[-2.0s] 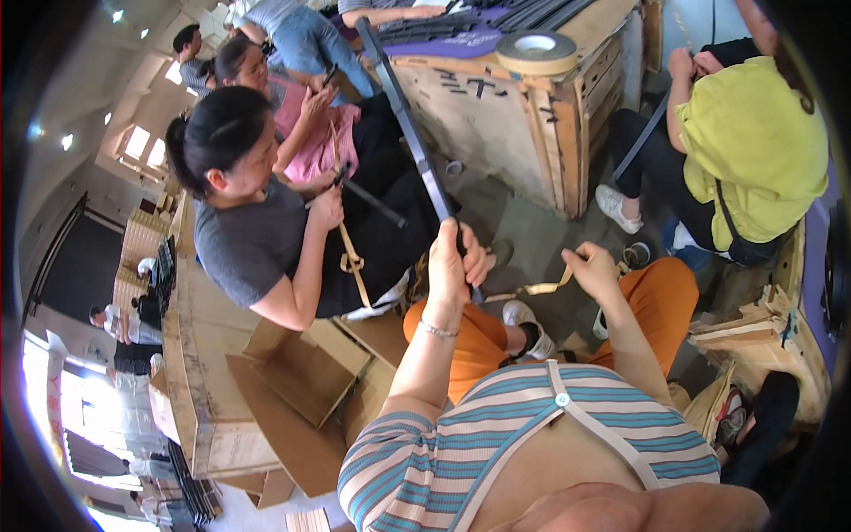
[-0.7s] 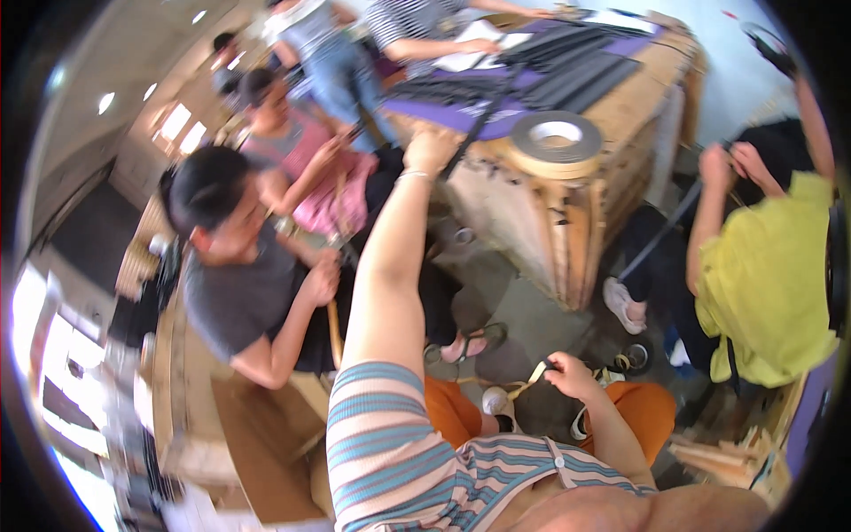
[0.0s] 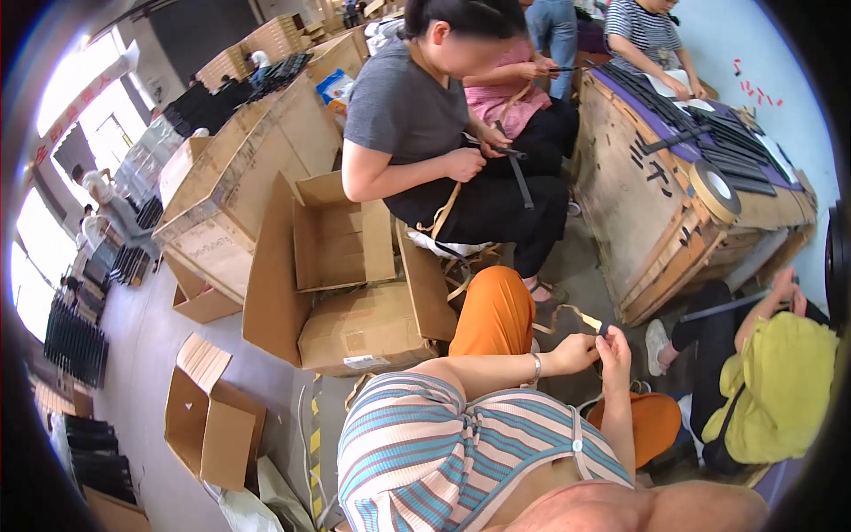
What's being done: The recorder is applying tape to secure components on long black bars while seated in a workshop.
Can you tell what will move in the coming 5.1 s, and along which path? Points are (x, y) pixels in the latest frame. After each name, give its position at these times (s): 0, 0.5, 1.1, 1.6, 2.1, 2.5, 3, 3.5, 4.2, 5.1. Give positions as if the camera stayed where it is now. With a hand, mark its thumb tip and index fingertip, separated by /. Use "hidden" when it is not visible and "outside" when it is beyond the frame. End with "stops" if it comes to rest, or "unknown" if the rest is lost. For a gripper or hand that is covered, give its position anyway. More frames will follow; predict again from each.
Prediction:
long black bar: hidden hidden hidden hidden (739, 159) (741, 169) (722, 163) (715, 174) (667, 210) (593, 317)
black tape strip with tan backing: (590, 322) (626, 293) (666, 275) (665, 287) (643, 277) (647, 299) (655, 307) (647, 301) (642, 310) (618, 343)
left hand: (600, 350)/(593, 354) (625, 316)/(614, 320) (655, 270)/(660, 258) (653, 290)/(655, 285) (719, 161)/(712, 156) (710, 163)/(707, 156) (678, 147)/(677, 146) (699, 175)/(693, 185) (643, 226)/(639, 244) (582, 315)/(577, 334)
right hand: (603, 340)/(605, 328) (666, 310)/(662, 306) (665, 282)/(660, 276) (672, 290)/(666, 296) (653, 291)/(646, 295) (651, 297)/(645, 305) (656, 299)/(651, 306) (655, 293)/(649, 296) (665, 309)/(663, 316) (630, 318)/(630, 324)

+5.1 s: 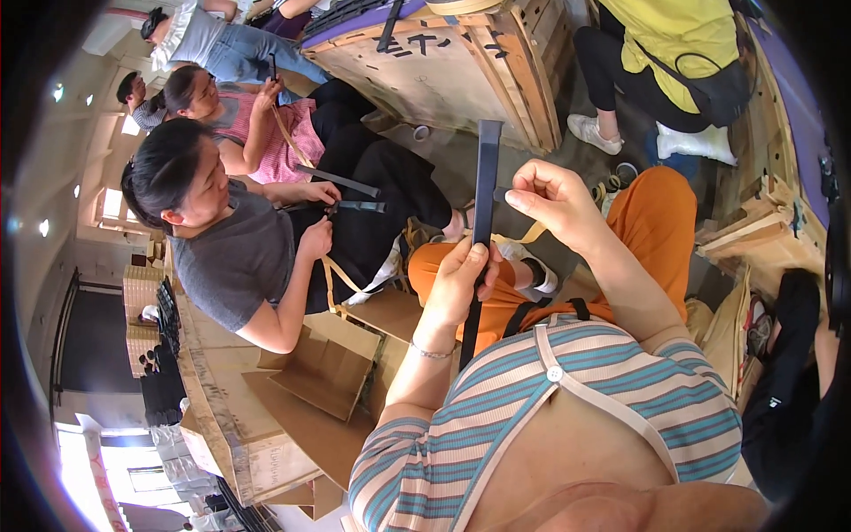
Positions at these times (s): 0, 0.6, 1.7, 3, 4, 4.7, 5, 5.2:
long black bar: (481, 239) (488, 236) (491, 237) (479, 233) (486, 233) (495, 229) (506, 235) (487, 233)
black tape strip with tan backing: (529, 226) (520, 214) (523, 223) (529, 204) (518, 204) (523, 212) (535, 219) (560, 230)
left hand: (479, 241)/(496, 256) (488, 236)/(501, 250) (493, 238)/(505, 251) (482, 227)/(488, 243) (489, 232)/(498, 250) (501, 227)/(508, 240) (523, 239)/(507, 234) (500, 236)/(481, 228)
right hand: (511, 196)/(519, 197) (507, 190)/(520, 193) (503, 196)/(517, 200) (515, 200)/(525, 203) (495, 198)/(508, 200) (499, 190)/(501, 192) (519, 184)/(520, 182) (529, 189)/(531, 185)

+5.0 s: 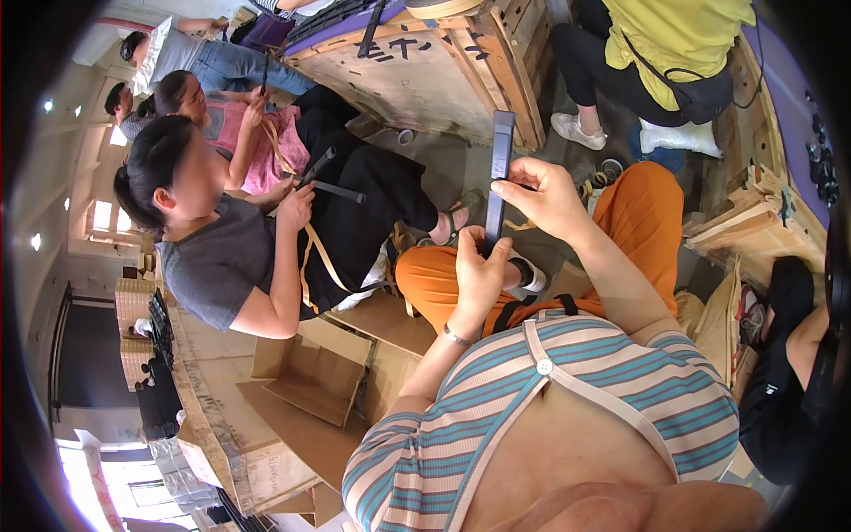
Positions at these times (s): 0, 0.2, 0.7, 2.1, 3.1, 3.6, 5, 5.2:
long black bar: (491, 234) (472, 233) (474, 231) (453, 242) (454, 237) (443, 233) (466, 202) (461, 195)
black tape strip with tan backing: (519, 217) (543, 227) (529, 221) (493, 208) (482, 205) (489, 207) (508, 229) (511, 216)
left hand: (508, 238)/(492, 233) (485, 236)/(465, 228) (479, 244)/(471, 239) (451, 246)/(461, 245) (456, 237)/(463, 247) (424, 230)/(459, 251) (488, 192)/(484, 197) (486, 189)/(477, 190)
right hand: (501, 183)/(503, 181) (511, 188)/(513, 184) (511, 185)/(526, 191) (474, 214)/(476, 199) (469, 202)/(479, 198) (473, 173)/(478, 157) (500, 201)/(496, 188) (503, 187)/(502, 169)

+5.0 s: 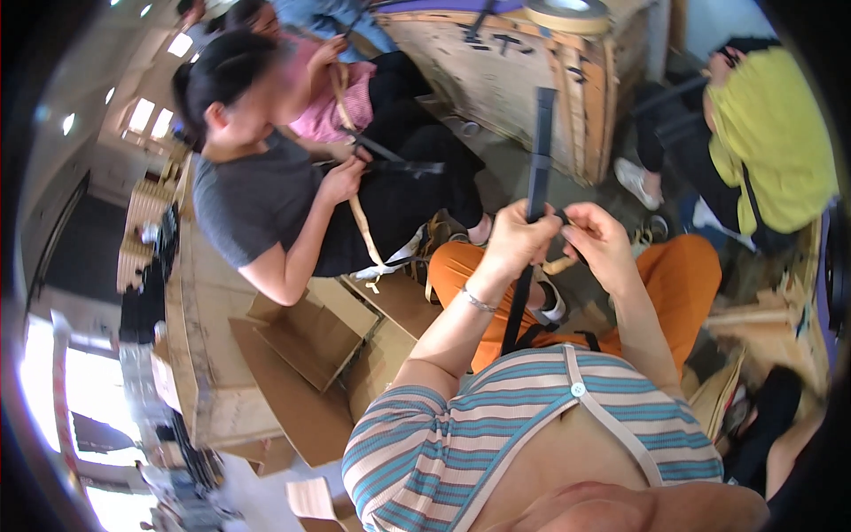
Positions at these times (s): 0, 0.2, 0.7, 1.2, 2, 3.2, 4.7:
long black bar: (533, 219) (532, 211) (531, 223) (539, 241) (544, 243) (543, 201) (543, 206)
black tape strip with tan backing: (562, 258) (570, 246) (570, 254) (576, 279) (576, 283) (594, 231) (580, 208)
left hand: (557, 217)/(551, 220) (558, 214)/(549, 211) (551, 229)/(551, 226) (559, 245)/(558, 247) (556, 252)/(550, 253) (528, 245)/(543, 254) (532, 245)/(545, 256)
right hand: (564, 229)/(564, 215) (573, 217)/(575, 199) (574, 226)/(577, 229) (579, 254)/(583, 255) (587, 253)/(593, 259) (577, 188)/(586, 194) (558, 199)/(574, 205)

